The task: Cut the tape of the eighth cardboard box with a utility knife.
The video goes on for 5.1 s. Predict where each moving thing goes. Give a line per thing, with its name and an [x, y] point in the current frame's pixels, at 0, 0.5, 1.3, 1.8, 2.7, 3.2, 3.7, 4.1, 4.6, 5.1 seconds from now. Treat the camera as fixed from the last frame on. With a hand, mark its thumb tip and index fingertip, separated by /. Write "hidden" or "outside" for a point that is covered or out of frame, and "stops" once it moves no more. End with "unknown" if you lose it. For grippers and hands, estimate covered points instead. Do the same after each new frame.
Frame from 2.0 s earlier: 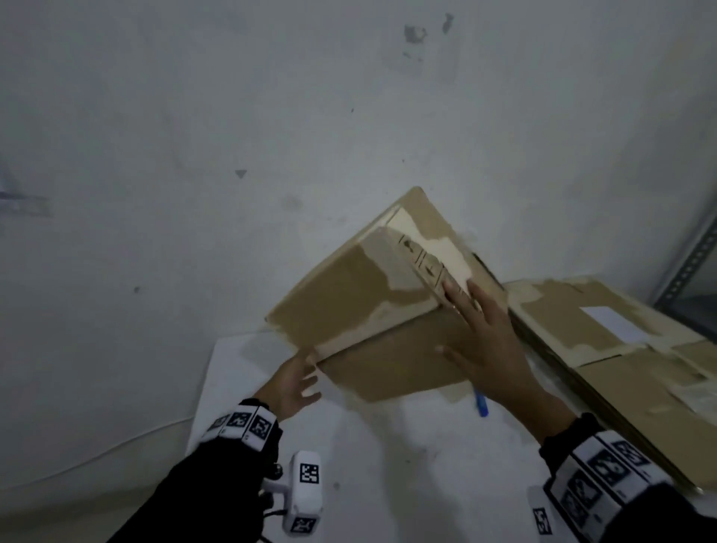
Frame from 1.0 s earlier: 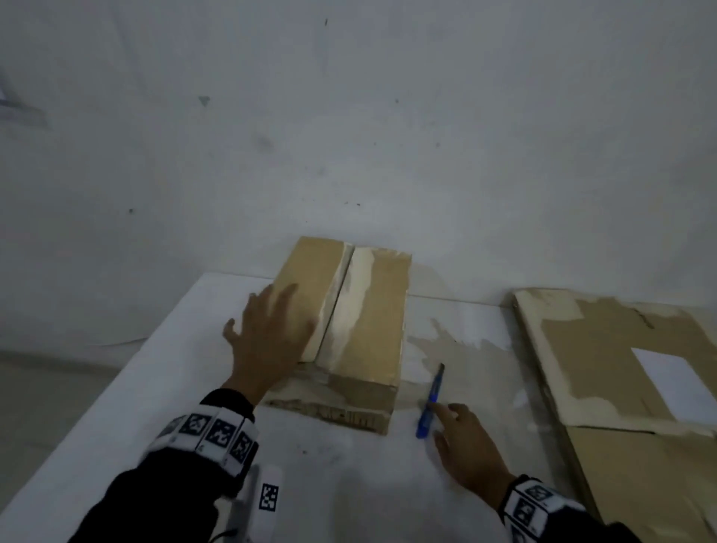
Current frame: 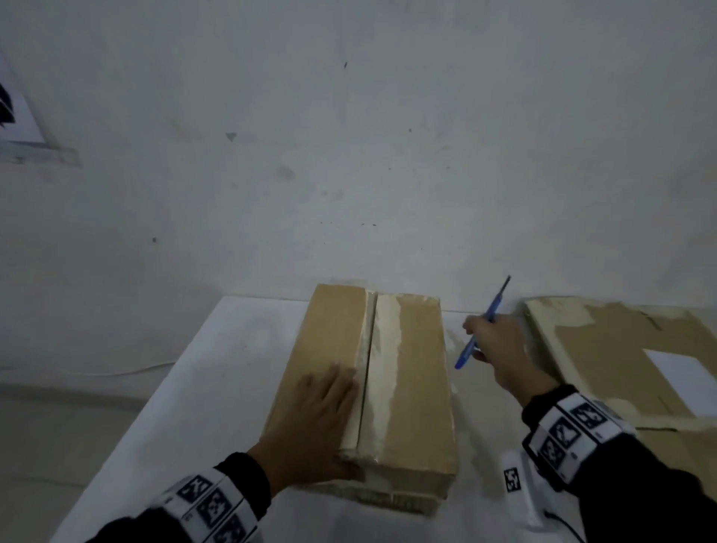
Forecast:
blue utility knife: [483, 322] [395, 310] [381, 328] [377, 329] [381, 370] [379, 392] [383, 431] [376, 434] [371, 449] [398, 518]
left hand: [371, 472]/[331, 406] [362, 323]/[360, 312] [365, 328]/[361, 292] [358, 331]/[361, 293] [363, 329]/[361, 293] [350, 383]/[361, 346] [343, 406]/[352, 364] [344, 444]/[348, 415] stops
right hand: [466, 327]/[470, 331] [387, 305]/[388, 313] [374, 328]/[377, 327] [357, 326]/[369, 325] [372, 371]/[373, 376] [381, 399]/[374, 400] [382, 436]/[378, 448] [381, 441]/[364, 444] [361, 442]/[355, 457] [382, 519]/[388, 541]

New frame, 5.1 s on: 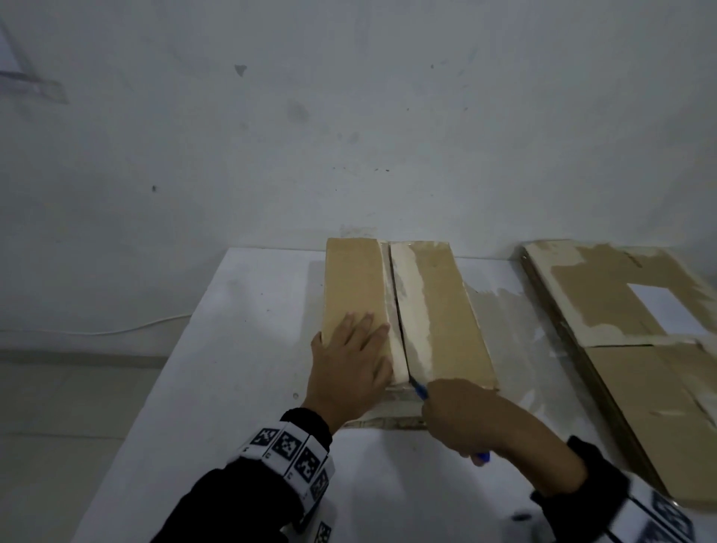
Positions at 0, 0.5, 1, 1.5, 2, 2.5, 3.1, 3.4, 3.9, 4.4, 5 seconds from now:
blue utility knife: [445, 416] [448, 441] [458, 440] [438, 416] [488, 397] [486, 419] [456, 477] [448, 477] [450, 475] [424, 449] [463, 459]
left hand: [385, 364]/[381, 343] [388, 361]/[382, 334] [387, 381]/[374, 356] [378, 379]/[365, 369] [383, 390]/[397, 370] [425, 359]/[413, 370] [425, 359]/[412, 365] [426, 358]/[411, 360] [426, 358]/[412, 362] [426, 358]/[411, 361] [428, 352]/[405, 376]
right hand: [433, 417]/[439, 433] [441, 442]/[433, 433] [449, 432]/[440, 416] [436, 477]/[438, 445] [487, 397]/[483, 398] [474, 423]/[469, 431] [444, 441]/[434, 464] [437, 443]/[430, 468] [442, 441]/[432, 465] [421, 413]/[415, 435] [450, 444]/[462, 476]

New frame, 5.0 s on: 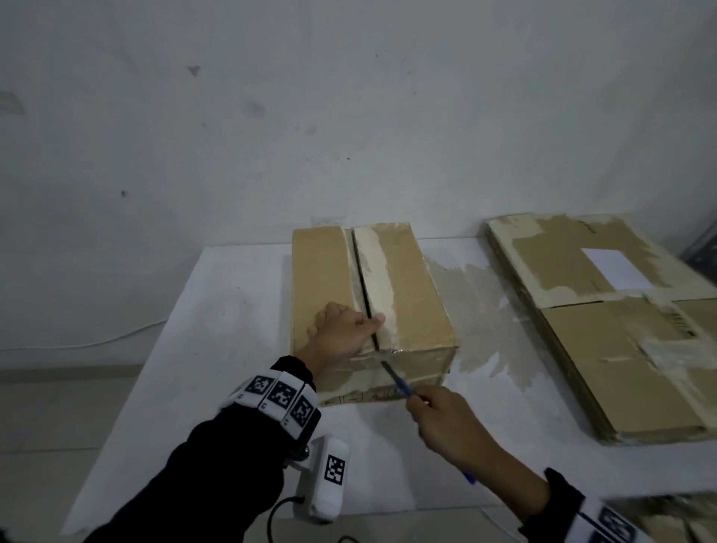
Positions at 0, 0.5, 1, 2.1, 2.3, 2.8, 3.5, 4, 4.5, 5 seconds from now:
brown cardboard box with shipping labels: [367, 305] [340, 322] [311, 304] [367, 297] stops
blue utility knife: [418, 408] [410, 333] [393, 289] [431, 375] [423, 383] [423, 377] [417, 378] [419, 359] [458, 396] [436, 394]
left hand: [387, 320]/[367, 343] [266, 314]/[263, 299] [303, 336]/[318, 286] [397, 312]/[388, 315] [396, 312]/[382, 317] [396, 307]/[379, 318] [395, 307]/[379, 318] [397, 300]/[383, 313] [397, 310]/[387, 329] [400, 309]/[390, 319]
right hand: [407, 397]/[416, 422] [389, 342]/[403, 343] [379, 300]/[389, 276] [423, 370]/[424, 395] [416, 380]/[417, 396] [411, 377]/[416, 386] [408, 376]/[414, 384] [416, 356]/[424, 373] [459, 365]/[438, 385] [441, 363]/[423, 380]

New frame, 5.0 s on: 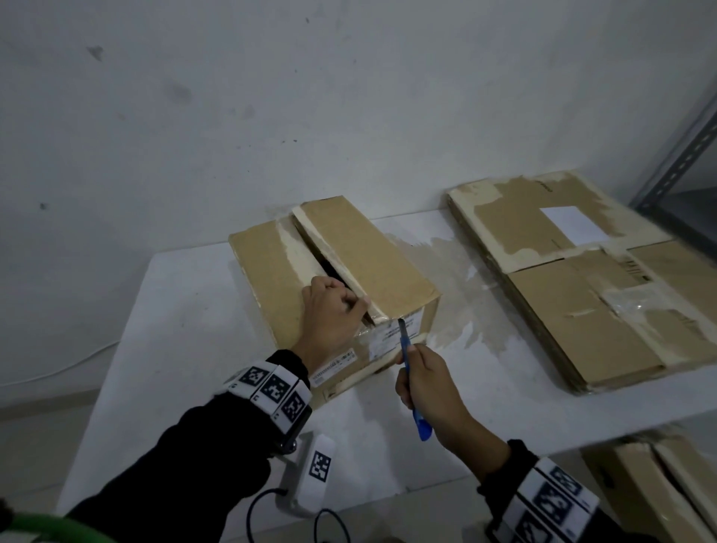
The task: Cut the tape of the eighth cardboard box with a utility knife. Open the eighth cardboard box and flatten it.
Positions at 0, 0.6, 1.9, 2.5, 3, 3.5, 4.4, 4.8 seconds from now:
brown cardboard box with shipping labels: [334, 291] [335, 289] [304, 297] [296, 294] [300, 315] [297, 311] [326, 260] [341, 234]
blue utility knife: [411, 378] [390, 364] [443, 322] stops
left hand: [366, 296]/[357, 307] [367, 288]/[359, 294] [242, 279]/[234, 277] [193, 310]/[218, 345] [249, 311]/[212, 282] [286, 316]/[276, 297] [352, 164]/[314, 160] [293, 96]/[308, 133]
right hand: [413, 345]/[396, 366] [385, 338]/[374, 362] [420, 287]/[471, 275] [299, 250]/[324, 269] [353, 395]/[332, 333] [350, 368]/[344, 333] [419, 225]/[409, 222] [358, 140]/[377, 136]

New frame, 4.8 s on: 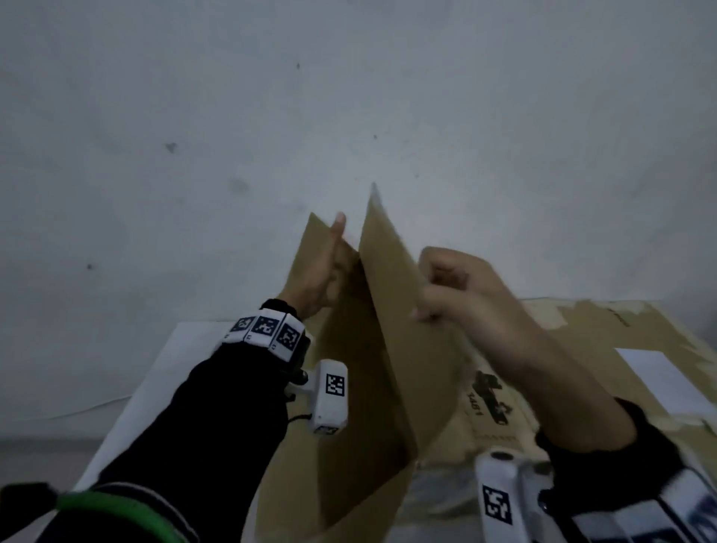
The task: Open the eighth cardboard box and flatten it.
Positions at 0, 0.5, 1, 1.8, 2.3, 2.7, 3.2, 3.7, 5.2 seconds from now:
brown cardboard box with shipping labels: [375, 386] [370, 398] [326, 411] [317, 417] [314, 409] [316, 410] [312, 408] [319, 398] [300, 473]
left hand: [347, 216]/[357, 245] [344, 232]/[364, 263] [325, 252]/[293, 278] [324, 251]/[304, 271] [314, 289]/[285, 263] [311, 290]/[286, 262] [311, 286]/[288, 261] [319, 236]/[289, 253] [225, 453]/[214, 415]
right hand: [417, 313]/[440, 307] [372, 301]/[368, 318] [371, 358]/[370, 378] [369, 315]/[347, 298] [379, 319]/[370, 330] [378, 323]/[398, 296] [413, 374]/[388, 381] [423, 423]/[420, 433] [377, 442]/[386, 430]

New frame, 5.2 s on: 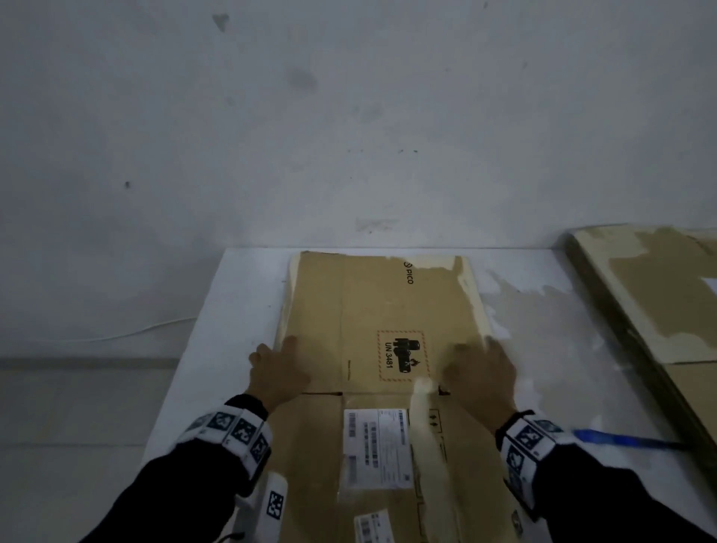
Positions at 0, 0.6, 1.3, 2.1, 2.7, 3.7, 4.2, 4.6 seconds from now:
brown cardboard box with shipping labels: [381, 392] [382, 358] [384, 367] [385, 378] [388, 400] [445, 402] outside outside
left hand: [306, 373]/[286, 338] [366, 279]/[361, 263] [338, 280]/[327, 263] [365, 372]/[353, 345] [316, 467]/[306, 431] [317, 383]/[319, 420] [562, 391]/[574, 442] [686, 348]/[711, 392]
right hand: [457, 365]/[462, 355] [372, 282]/[370, 267] [434, 285]/[447, 268] [375, 365]/[390, 342] [433, 465]/[442, 423] [602, 421]/[601, 452] outside outside

